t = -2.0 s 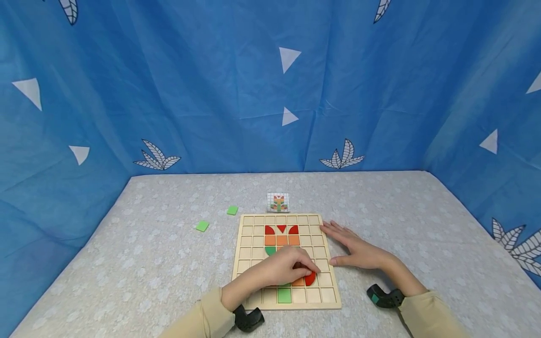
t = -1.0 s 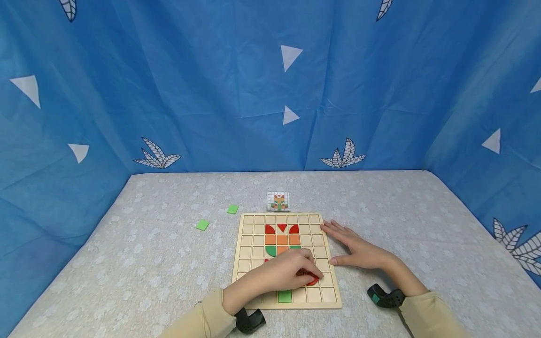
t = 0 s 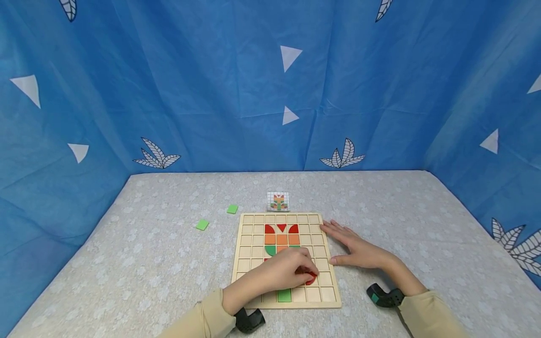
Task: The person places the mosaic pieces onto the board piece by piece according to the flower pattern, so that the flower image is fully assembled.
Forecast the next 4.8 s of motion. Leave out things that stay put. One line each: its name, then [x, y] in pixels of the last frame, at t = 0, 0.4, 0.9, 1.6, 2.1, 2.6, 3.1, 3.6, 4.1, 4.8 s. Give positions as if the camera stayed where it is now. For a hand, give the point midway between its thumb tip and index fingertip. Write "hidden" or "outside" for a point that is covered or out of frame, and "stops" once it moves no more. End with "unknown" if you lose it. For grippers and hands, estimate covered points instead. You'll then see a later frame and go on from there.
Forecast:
light green square mosaic piece: [202, 224] [202, 224] [202, 224] [202, 224] [204, 223] [205, 222] [206, 222] [207, 220] [218, 218] [251, 232]
left hand: [317, 280] [294, 244] [214, 200] [199, 222] [201, 221] [204, 222] [206, 223] [206, 224] [215, 219] [249, 231]

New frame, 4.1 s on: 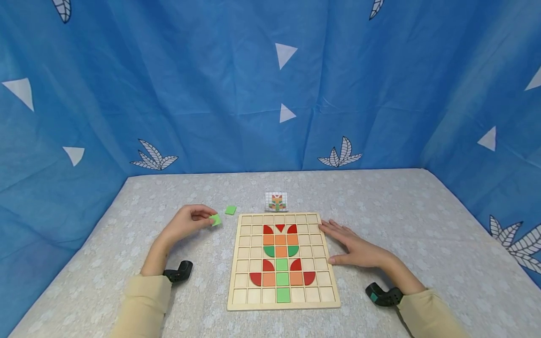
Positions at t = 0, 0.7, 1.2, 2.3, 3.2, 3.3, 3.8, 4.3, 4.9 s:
light green square mosaic piece: [216, 220] [249, 232] [255, 255] [255, 266] stops
left hand: [213, 220] [247, 232] [255, 255] [254, 265] [248, 245] [245, 234] [231, 203] [231, 211] [229, 212]

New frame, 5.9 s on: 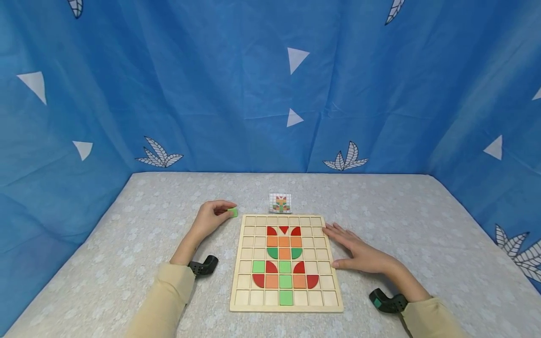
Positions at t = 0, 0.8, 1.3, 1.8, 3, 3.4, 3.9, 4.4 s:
light green square mosaic piece: [233, 212] [238, 208] [253, 208] [271, 220] [318, 256] [317, 263] [316, 264] [314, 267]
left hand: [233, 211] [237, 205] [252, 205] [273, 217] [319, 255] [318, 260] [316, 263] [315, 266]

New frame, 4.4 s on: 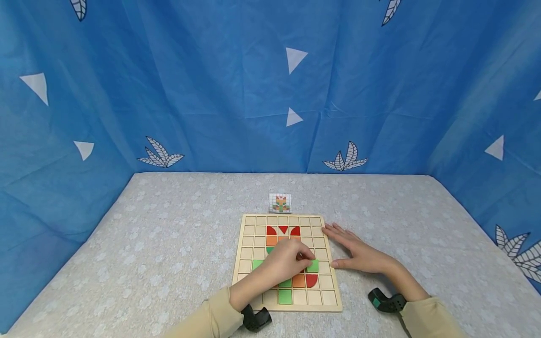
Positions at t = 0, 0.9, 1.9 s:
left hand: [315, 265] [313, 268] [263, 214]

